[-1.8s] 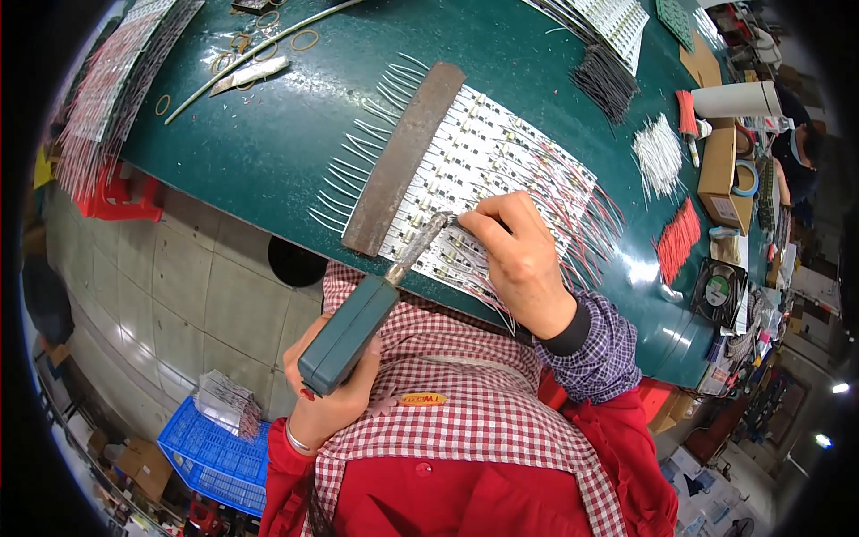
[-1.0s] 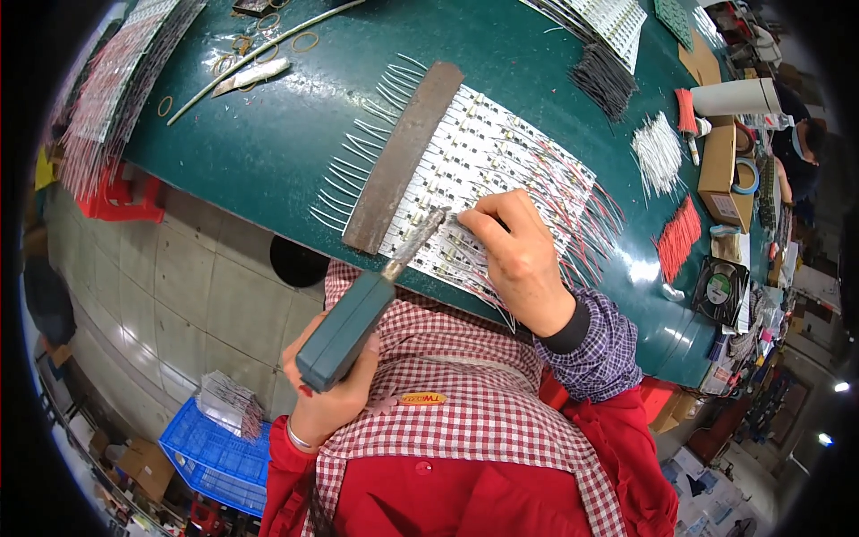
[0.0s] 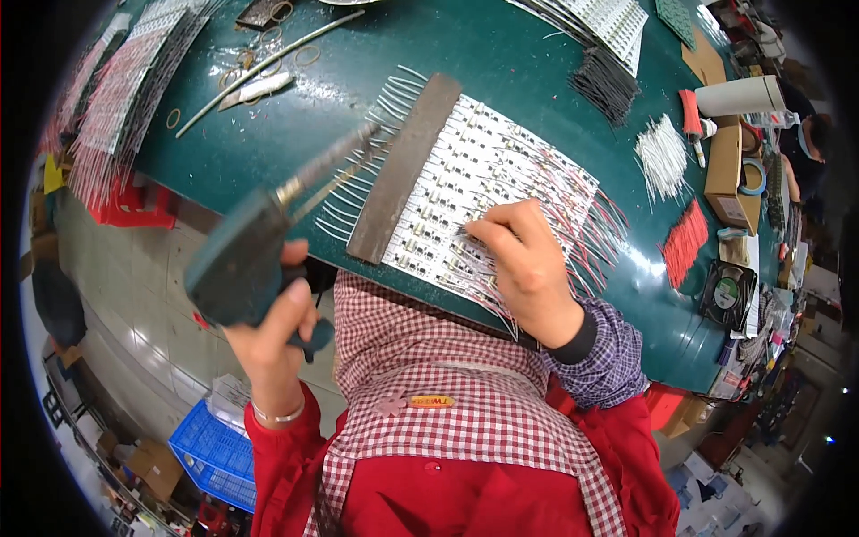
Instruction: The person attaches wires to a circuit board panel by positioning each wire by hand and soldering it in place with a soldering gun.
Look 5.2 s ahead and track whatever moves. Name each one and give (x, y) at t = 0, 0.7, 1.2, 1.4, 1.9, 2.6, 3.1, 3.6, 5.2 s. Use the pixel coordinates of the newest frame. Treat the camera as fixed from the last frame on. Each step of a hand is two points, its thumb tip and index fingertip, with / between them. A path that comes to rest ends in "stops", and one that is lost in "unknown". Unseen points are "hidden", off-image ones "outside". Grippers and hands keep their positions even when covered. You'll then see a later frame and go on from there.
green soldering gun: (252, 250) (351, 338) (332, 338) (321, 336) (323, 342) (320, 341) (337, 342) (335, 341) (364, 331)
small bunch of black wires: (466, 227) (456, 242) (451, 240) (447, 238) (458, 232) (446, 234) (463, 244) (452, 239) (460, 239)
left hand: (295, 286)/(263, 230) (370, 369)/(362, 351) (361, 367)/(351, 350) (352, 365)/(335, 335) (351, 368)/(337, 342) (351, 367)/(334, 340) (366, 371)/(357, 350) (366, 369)/(357, 348) (380, 363)/(371, 349)
right hand: (496, 248)/(479, 230) (482, 257)/(467, 244) (471, 251)/(466, 240) (462, 247)/(464, 237) (471, 244)/(470, 235) (458, 239)/(461, 232) (472, 249)/(472, 240) (463, 247)/(467, 239) (487, 257)/(468, 242)

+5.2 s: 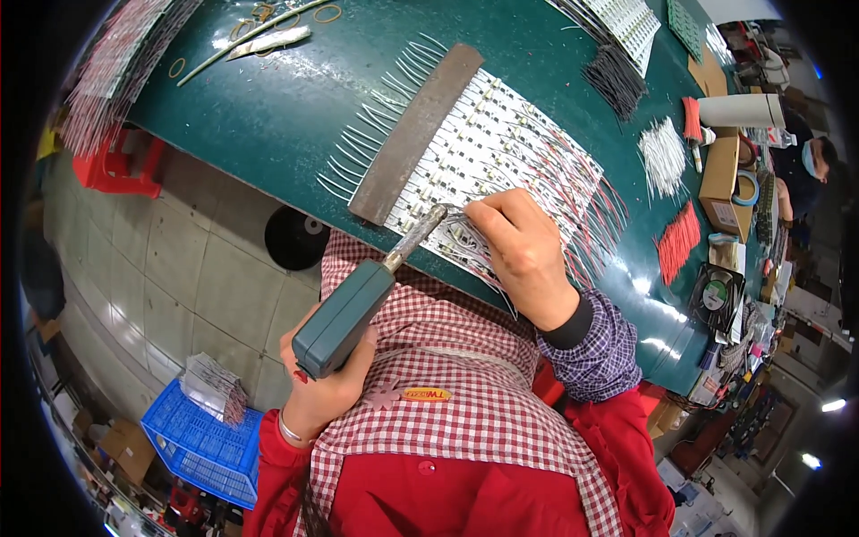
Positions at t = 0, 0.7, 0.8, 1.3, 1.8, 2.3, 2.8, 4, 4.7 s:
green soldering gun: (356, 299) (336, 312) (335, 314) (345, 320) (345, 324) (330, 327) (331, 332) (328, 334) (299, 326)
small bunch of black wires: (464, 209) (466, 209) (467, 212) (458, 225) (457, 225) (480, 221) (447, 238) (453, 238) (481, 221)
left hand: (370, 335)/(362, 319) (362, 343)/(352, 324) (361, 345)/(351, 326) (361, 351)/(356, 333) (361, 356)/(357, 339) (353, 358)/(342, 337) (353, 361)/(342, 341) (356, 366)/(347, 348) (330, 350)/(315, 324)
right hand: (490, 230)/(474, 212) (491, 231)/(474, 210) (493, 234)/(476, 212) (486, 243)/(467, 227) (485, 244)/(468, 226) (503, 237)/(497, 219) (467, 250)/(460, 242) (478, 251)/(466, 242) (493, 232)/(497, 222)

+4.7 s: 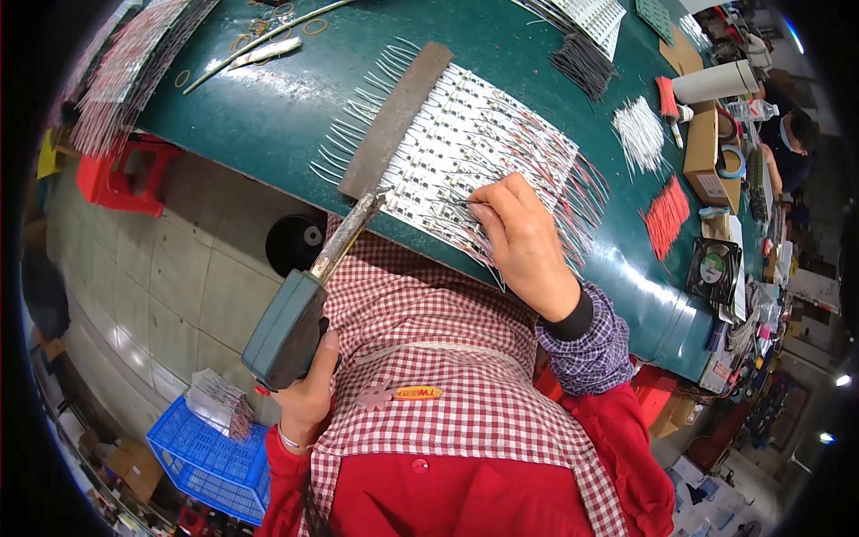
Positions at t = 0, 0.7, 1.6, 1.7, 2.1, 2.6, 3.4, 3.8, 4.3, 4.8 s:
green soldering gun: (294, 314) (282, 292) (324, 217) (322, 214) (316, 204) (325, 194) (309, 207) (310, 214) (311, 207) (344, 160)
small bunch of black wires: (463, 203) (566, 172) hidden hidden hidden hidden hidden hidden hidden hidden
small bunch of white wires: hidden hidden (628, 129) (628, 129) (637, 131) (655, 121) (606, 122) (590, 112) (554, 101) (502, 90)
left hand: (324, 338)/(309, 311) (315, 320)/(295, 291) (361, 252)/(344, 217) (360, 252)/(345, 219) (353, 240)/(332, 205) (358, 230)/(342, 196) (344, 242)/(327, 206) (345, 252)/(323, 212) (335, 245)/(317, 205) (372, 208)/(355, 161)
right hand: (476, 213)/(478, 203) (566, 179)/(570, 171) (628, 133)/(633, 133) (631, 133)/(635, 135) (636, 137)/(638, 137) (663, 136)/(658, 126) (625, 140)/(620, 130) (598, 137)/(599, 140) (595, 142)/(594, 141) (521, 105)/(507, 90)

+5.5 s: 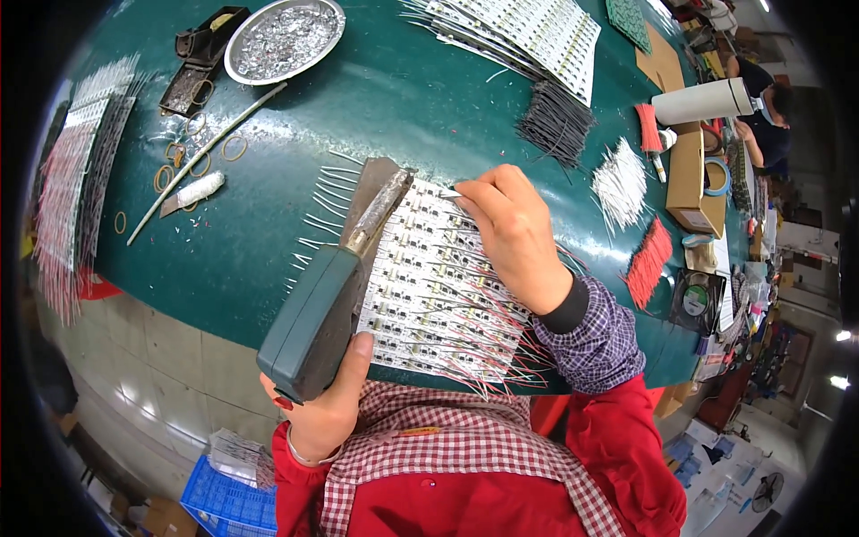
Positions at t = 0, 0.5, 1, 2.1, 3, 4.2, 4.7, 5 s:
green soldering gun: (322, 298) (327, 300) (329, 300) (368, 295) (370, 289) (346, 305) (359, 305) (345, 311)
small bunch of white wires: (456, 192) (453, 192) (455, 187) (458, 204) (457, 204) (452, 220) stops
left hand: (359, 342)/(329, 302) (358, 349)/(333, 307) (358, 347)/(331, 308) (387, 340)/(366, 322) (390, 336)/(370, 314) (370, 359)/(351, 324) (381, 353)/(364, 335) (369, 362)/(352, 334)
right hand: (474, 206)/(467, 190) (462, 201)/(468, 192) (460, 197)/(463, 188) (478, 224)/(466, 207) (483, 231)/(468, 206) (482, 247)/(463, 221) (477, 246)/(462, 219) (474, 246)/(460, 219)

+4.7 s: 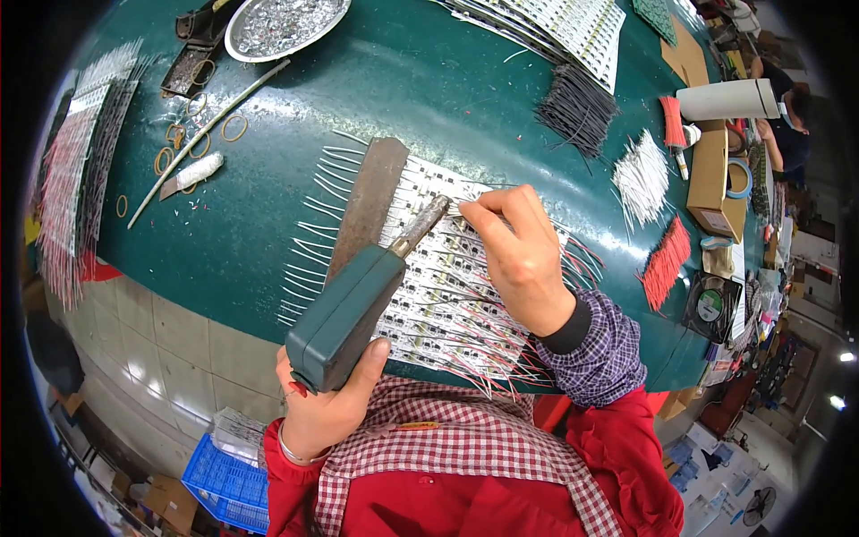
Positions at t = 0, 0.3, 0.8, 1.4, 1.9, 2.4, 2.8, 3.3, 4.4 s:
green soldering gun: (360, 294) (346, 299) (332, 315) (353, 316) (330, 326) (330, 327) (345, 334) (330, 341) (347, 348)
small bunch of white wires: (460, 205) (461, 205) (461, 218) (456, 223) (459, 222) (458, 245) (451, 238) (450, 238) (445, 257)
left hand: (381, 346)/(364, 325) (368, 353)/(352, 324) (359, 366)/(339, 326) (376, 366)/(361, 345) (359, 375)/(343, 337) (356, 377)/(337, 336) (369, 382)/(357, 366) (361, 392)/(352, 358) (366, 389)/(356, 368)
right hand: (488, 235)/(472, 206) (485, 235)/(470, 206) (487, 249)/(472, 219) (483, 255)/(468, 225) (486, 254)/(470, 224) (492, 274)/(471, 248) (480, 267)/(460, 240) (476, 267)/(460, 241) (475, 283)/(454, 257)

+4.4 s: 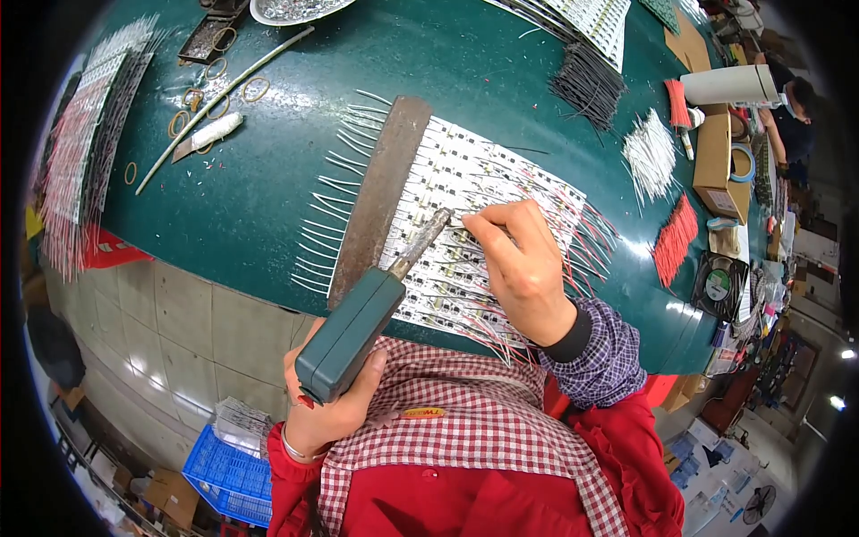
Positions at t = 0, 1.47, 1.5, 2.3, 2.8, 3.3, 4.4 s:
green soldering gun: (362, 313) (350, 333) (346, 333) (358, 331) (340, 337) (340, 347) (344, 353)
small bunch of white wires: (464, 219) (459, 233) (459, 233) (459, 235) (458, 233) (455, 251) (453, 249)
left hand: (381, 356)/(371, 334) (375, 375)/(366, 358) (374, 377)/(365, 360) (378, 371)/(369, 352) (369, 378)/(358, 360) (368, 383)/(355, 364) (373, 390)/(362, 374)
right hand: (493, 247)/(474, 218) (487, 263)/(469, 233) (486, 264)/(469, 232) (487, 264)/(468, 237) (484, 263)/(468, 235) (486, 274)/(468, 246) (480, 274)/(463, 248)

